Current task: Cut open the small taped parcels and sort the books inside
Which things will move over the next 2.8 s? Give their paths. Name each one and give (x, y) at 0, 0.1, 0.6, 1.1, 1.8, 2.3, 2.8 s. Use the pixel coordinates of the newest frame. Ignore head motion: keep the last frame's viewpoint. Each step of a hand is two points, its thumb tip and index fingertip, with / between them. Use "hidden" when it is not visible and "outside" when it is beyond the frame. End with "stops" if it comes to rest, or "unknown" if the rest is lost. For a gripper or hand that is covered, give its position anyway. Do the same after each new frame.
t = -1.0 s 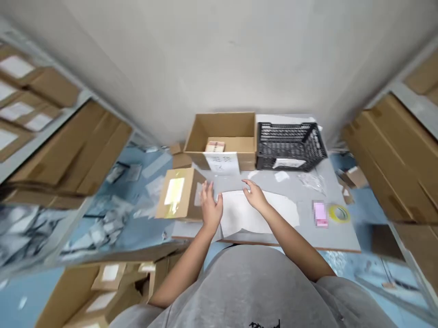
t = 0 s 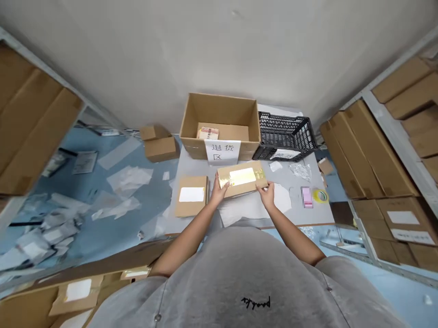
taped cardboard parcel with white labels: (242, 179) (242, 184) (241, 188) (239, 194) (240, 194) (240, 188) (238, 176)
left hand: (229, 181)/(218, 170) (231, 184)/(221, 175) (236, 201)/(221, 188) (227, 187)/(223, 188) (232, 202)/(223, 193) (225, 190)/(220, 187) (224, 173)/(221, 175)
right hand: (257, 184)/(264, 182) (255, 189)/(262, 188) (253, 198)/(257, 185) (254, 187)/(253, 184) (252, 204)/(255, 187) (256, 186)/(257, 182) unknown

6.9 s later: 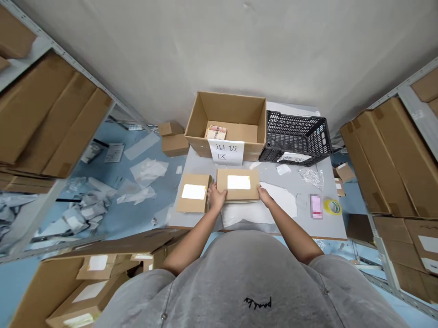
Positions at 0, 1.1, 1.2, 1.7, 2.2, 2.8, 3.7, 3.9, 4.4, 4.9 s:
red and black utility knife: hidden hidden hidden hidden hidden hidden (269, 184) (242, 183) (233, 183) (242, 182)
left hand: (225, 190)/(215, 183) (240, 181)/(234, 173) (236, 180)/(232, 172) (234, 189)/(233, 184) (231, 178)/(222, 173) (232, 183)/(218, 178) (226, 186)/(220, 178) (226, 186)/(220, 179) stops
right hand: (255, 184)/(251, 188) (256, 181)/(253, 179) (252, 180)/(250, 177) unknown

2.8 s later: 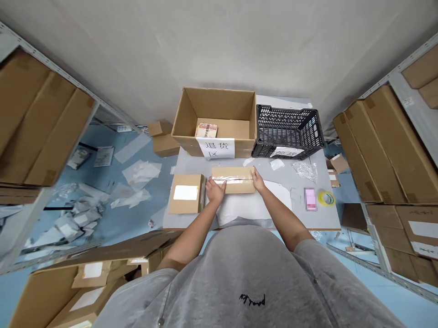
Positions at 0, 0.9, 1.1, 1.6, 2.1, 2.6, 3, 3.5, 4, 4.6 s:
red and black utility knife: hidden (263, 180) (235, 181) (226, 181) (236, 179) (256, 180) (269, 182) (260, 189) stops
left hand: (225, 181)/(211, 177) (219, 184)/(212, 177) (220, 184)/(213, 178) (220, 184)/(214, 180) (220, 185)/(214, 180) (220, 184)/(215, 181) (219, 184)/(214, 180) (234, 181)/(232, 166) (247, 177)/(245, 165) (251, 177)/(251, 166)
right hand: (251, 171)/(253, 167) (259, 180)/(258, 177) (234, 182)/(231, 178) (224, 182)/(222, 177) (235, 181)/(232, 177) (256, 182)/(251, 179) (267, 183)/(263, 181) (254, 182)/(258, 183) (252, 180)/(257, 181) (256, 178)/(254, 180)

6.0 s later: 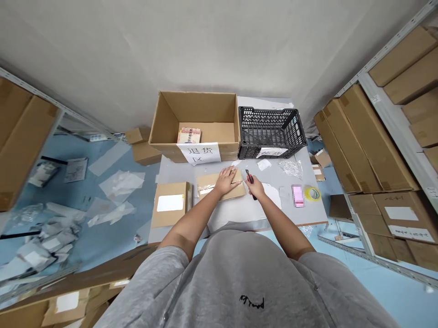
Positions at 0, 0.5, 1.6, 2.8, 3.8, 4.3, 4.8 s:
taped cardboard parcel with white labels: (220, 186) (220, 186) (220, 187) (222, 188) (224, 195) stops
red and black utility knife: (251, 184) (246, 177) (250, 194) (245, 196) (248, 187) (249, 184) (248, 197)
left hand: (240, 182)/(238, 170) (241, 185)/(237, 182) (242, 185)/(238, 184) (220, 184)/(208, 179) (220, 197)/(202, 190) (235, 189)/(232, 176) (238, 188)/(239, 177)
right hand: (244, 179)/(247, 181) (239, 175)/(243, 174) (246, 189)/(245, 183) (238, 188)/(243, 189) (240, 190)/(246, 186) (242, 187)/(247, 185) (247, 190)/(248, 189)

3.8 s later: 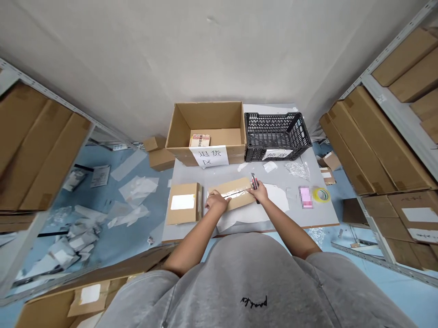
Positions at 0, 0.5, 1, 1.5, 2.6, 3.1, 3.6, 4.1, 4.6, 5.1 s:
red and black utility knife: (255, 187) (256, 184) (256, 196) (255, 190) (253, 189) (257, 192) (259, 186) (264, 196) stops
left hand: (228, 197)/(212, 191) (243, 189)/(240, 177) (246, 188)/(246, 178) (247, 188)/(246, 178) (248, 187)/(247, 180) (248, 189)/(247, 179) (250, 193)/(248, 189) stops
right hand: (247, 190)/(253, 186) (249, 187)/(254, 185) (254, 190)/(256, 189) (255, 190)/(255, 189) (255, 189)/(255, 188) (259, 192)/(259, 192) (248, 186)/(255, 183) (259, 189)/(257, 185) (261, 197)/(258, 191) (261, 196)/(258, 190)

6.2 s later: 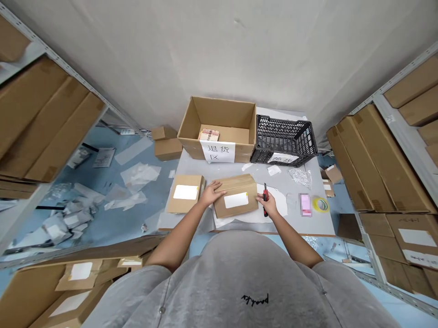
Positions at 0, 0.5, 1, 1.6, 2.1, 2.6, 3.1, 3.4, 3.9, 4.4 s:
taped cardboard parcel with white labels: (235, 196) (236, 202) (235, 185) stops
red and black utility knife: (266, 200) (264, 204) (259, 178) (236, 184) (228, 184) (231, 183) (228, 184) (228, 183) (245, 181) (265, 185)
left hand: (226, 191)/(223, 184) (228, 181)/(221, 188) (219, 175)/(215, 172) (223, 183)/(218, 177) stops
right hand: (255, 196)/(260, 193) (254, 205)/(257, 197) (251, 177)/(256, 179) (230, 180)/(229, 180) (225, 185)/(224, 184) (229, 184)/(228, 184) (227, 184)/(224, 184) (227, 184)/(225, 184) (245, 183)/(242, 183) (262, 184)/(259, 184)

